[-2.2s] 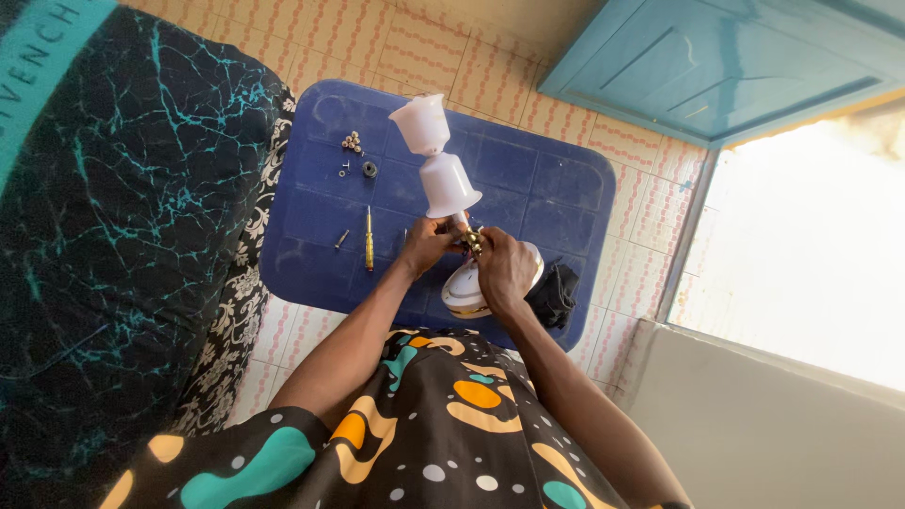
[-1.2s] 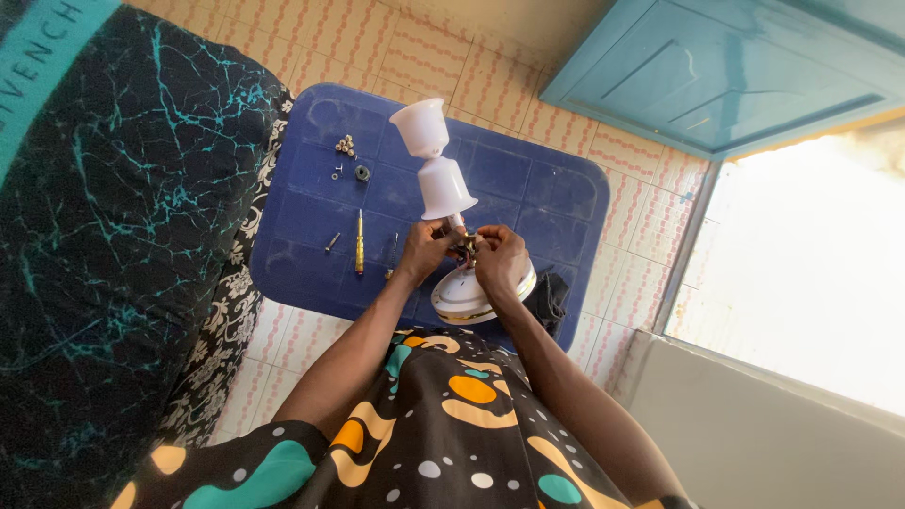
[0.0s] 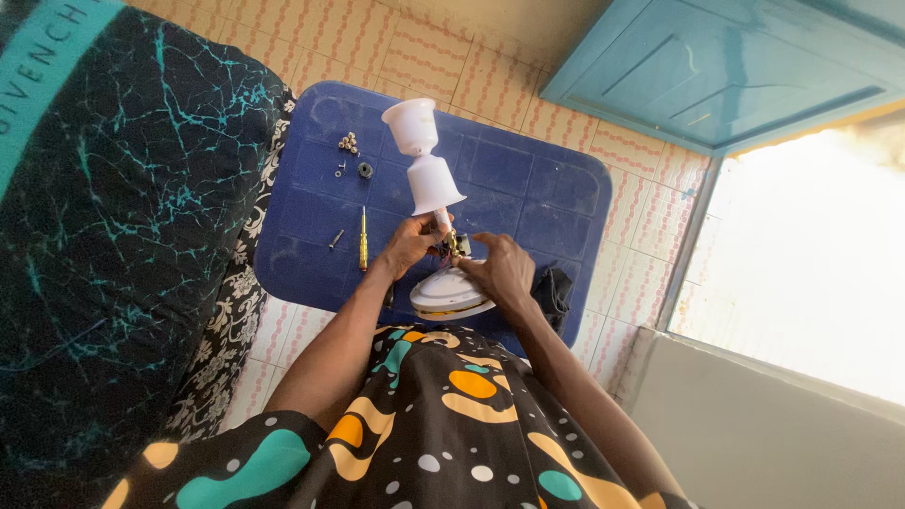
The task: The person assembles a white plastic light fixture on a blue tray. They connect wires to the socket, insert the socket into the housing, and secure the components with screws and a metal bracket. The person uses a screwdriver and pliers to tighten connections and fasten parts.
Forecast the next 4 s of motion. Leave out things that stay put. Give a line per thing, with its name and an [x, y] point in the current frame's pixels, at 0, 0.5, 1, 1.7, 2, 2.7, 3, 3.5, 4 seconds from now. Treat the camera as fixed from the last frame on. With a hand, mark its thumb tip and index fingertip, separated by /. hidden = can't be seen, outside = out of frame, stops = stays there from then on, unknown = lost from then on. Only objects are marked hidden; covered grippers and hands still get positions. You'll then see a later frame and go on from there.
white fixture with round base, rod and two cups: [441, 222] [440, 230] [438, 241] stops
left hand: [449, 227]/[453, 222] [444, 240]/[452, 234] [444, 250]/[450, 246] [447, 242]/[447, 248] [450, 244]/[447, 251] stops
right hand: [454, 264]/[476, 240] [444, 269]/[453, 256] [440, 268]/[446, 274] [439, 272]/[441, 271] [438, 272]/[440, 272] [436, 273]/[441, 272] [475, 260]/[471, 253] [471, 255]/[470, 263] [471, 265]/[472, 262]

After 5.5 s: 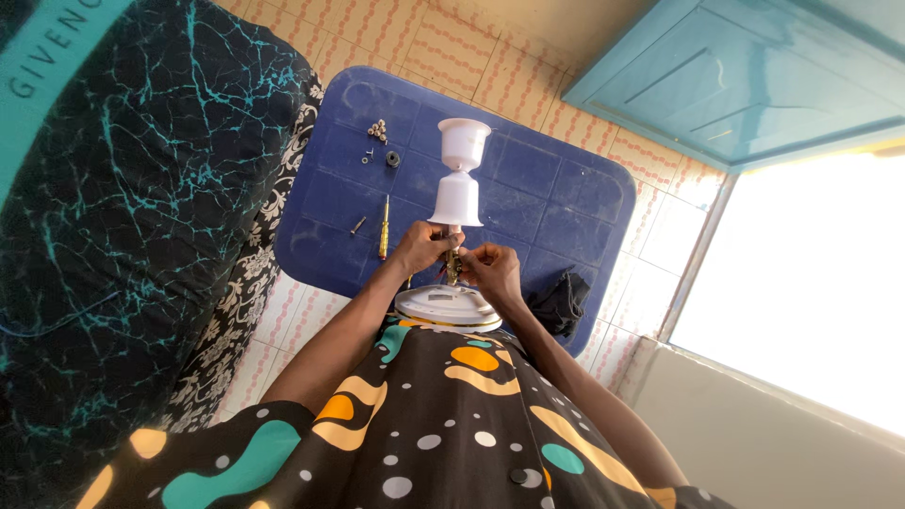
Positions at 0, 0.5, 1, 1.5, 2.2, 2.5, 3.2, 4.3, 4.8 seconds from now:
white fixture with round base, rod and two cups: [454, 232] [455, 234] [458, 234] [458, 228] [461, 222] [462, 223] [472, 229] [471, 232] [478, 236]
left hand: [463, 239]/[459, 242] [464, 239]/[459, 242] [465, 242]/[461, 246] [459, 233]/[459, 242] [470, 220]/[467, 229] [469, 220]/[467, 230] [454, 243]/[457, 252] [469, 248]/[477, 260] [479, 273]/[475, 270]
right hand: [462, 251]/[467, 262] [457, 253]/[464, 264] [454, 256]/[471, 262] [457, 247]/[449, 259] [450, 245]/[447, 259] [449, 245]/[447, 257] [468, 260]/[468, 254] [481, 240]/[475, 239] [477, 239]/[472, 231]

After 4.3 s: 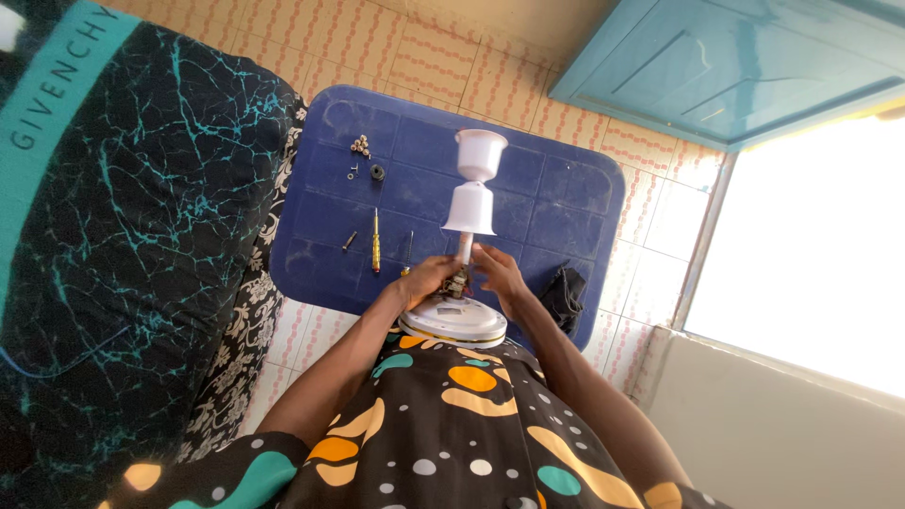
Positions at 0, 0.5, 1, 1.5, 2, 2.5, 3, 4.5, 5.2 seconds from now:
white fixture with round base, rod and two cups: [465, 243] [473, 247] [477, 249] [475, 249] [475, 244] [469, 236] [467, 234] [459, 222] [465, 237]
left hand: [465, 260]/[474, 270] [477, 284]/[474, 281] [478, 296]/[468, 275] [481, 296]/[474, 274] [483, 292]/[472, 268] [481, 281]/[469, 257] [476, 281]/[467, 262] [462, 244]/[452, 261] [469, 253]/[459, 275]
right hand: [476, 250]/[471, 249] [471, 250]/[466, 242] [475, 249]/[468, 249] [471, 249]/[469, 248] [471, 242]/[464, 250] [486, 250]/[473, 251] [481, 258]/[474, 260] [470, 249]/[467, 253] [483, 259]/[477, 266]

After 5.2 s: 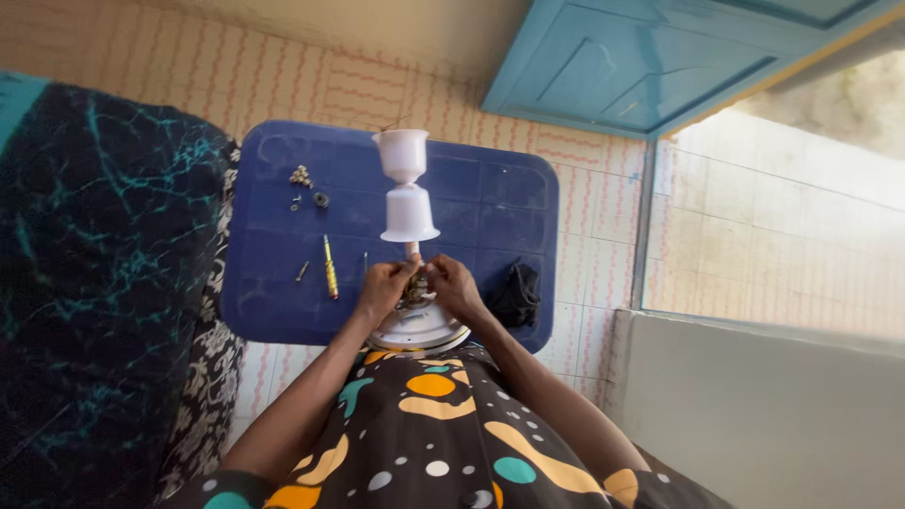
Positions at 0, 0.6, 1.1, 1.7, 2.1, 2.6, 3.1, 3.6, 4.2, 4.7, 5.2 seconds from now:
white fixture with round base, rod and two cups: [412, 247] [411, 252] [420, 253] [426, 254] [425, 253] [422, 256] [428, 250] [425, 257] [424, 260] [420, 264] [418, 263]
left hand: [418, 263]/[413, 286] [416, 264]/[409, 287] [411, 269]/[418, 278] [414, 275]/[420, 281] [415, 267]/[419, 280] [431, 265]/[420, 279] [417, 272]/[417, 268] [415, 274]/[411, 262] [384, 254]/[404, 265] [399, 268]/[407, 265] [395, 270]/[405, 269]
right hand: [432, 266]/[429, 274] [449, 263]/[449, 266] [435, 275]/[439, 274] [431, 278]/[431, 278] [437, 280]/[431, 276] [435, 279]/[428, 275] [447, 269]/[435, 250] [444, 267]/[435, 253] [460, 254]/[445, 262] [449, 268]/[443, 269] [449, 272]/[443, 264]

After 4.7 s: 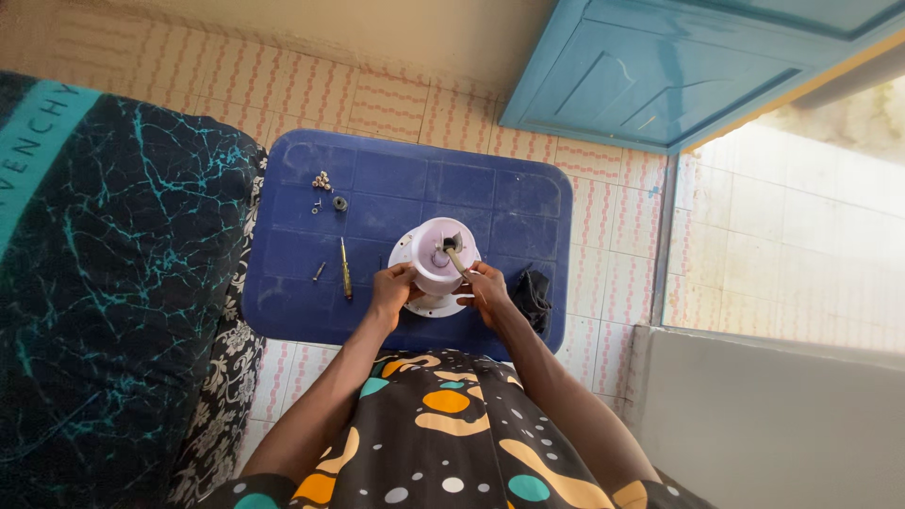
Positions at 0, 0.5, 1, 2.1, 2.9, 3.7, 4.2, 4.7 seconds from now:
left hand: [416, 267]/[424, 265] [412, 269]/[421, 269] [442, 280]/[430, 249] [440, 294]/[423, 244] [441, 293]/[434, 261] [427, 269]/[420, 254] [433, 272]/[431, 261] [423, 258]/[420, 254]

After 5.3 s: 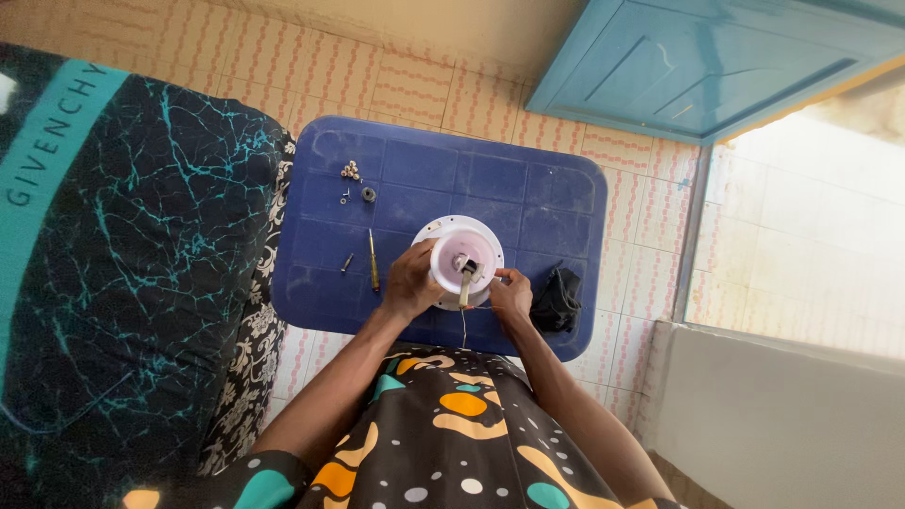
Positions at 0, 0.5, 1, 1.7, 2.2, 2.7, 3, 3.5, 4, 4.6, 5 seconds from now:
white fixture with round base, rod and two cups: [460, 262] [459, 266] [458, 267] [455, 277] [464, 262] [454, 252] [454, 252] [459, 251] [464, 240] [475, 263] [476, 263]
small metal fastener: [344, 199] [344, 199] [336, 194] hidden hidden [467, 288] [472, 289] hidden hidden hidden hidden
left hand: [458, 276]/[452, 248] [345, 213]/[341, 208] [337, 197]/[334, 189] [332, 199]/[331, 200] [411, 249]/[409, 249] [467, 291]/[466, 288] [474, 294]/[469, 292] [462, 258]/[443, 238] [472, 239]/[466, 230] [488, 280]/[485, 245] [487, 278]/[485, 253]
right hand: [491, 280]/[496, 276] [490, 287]/[506, 283] [485, 290]/[494, 291] [492, 289]/[498, 291] [496, 286]/[503, 286] [476, 289]/[468, 289] [477, 288]/[470, 289] [500, 281]/[496, 287] [494, 275]/[493, 279] stops

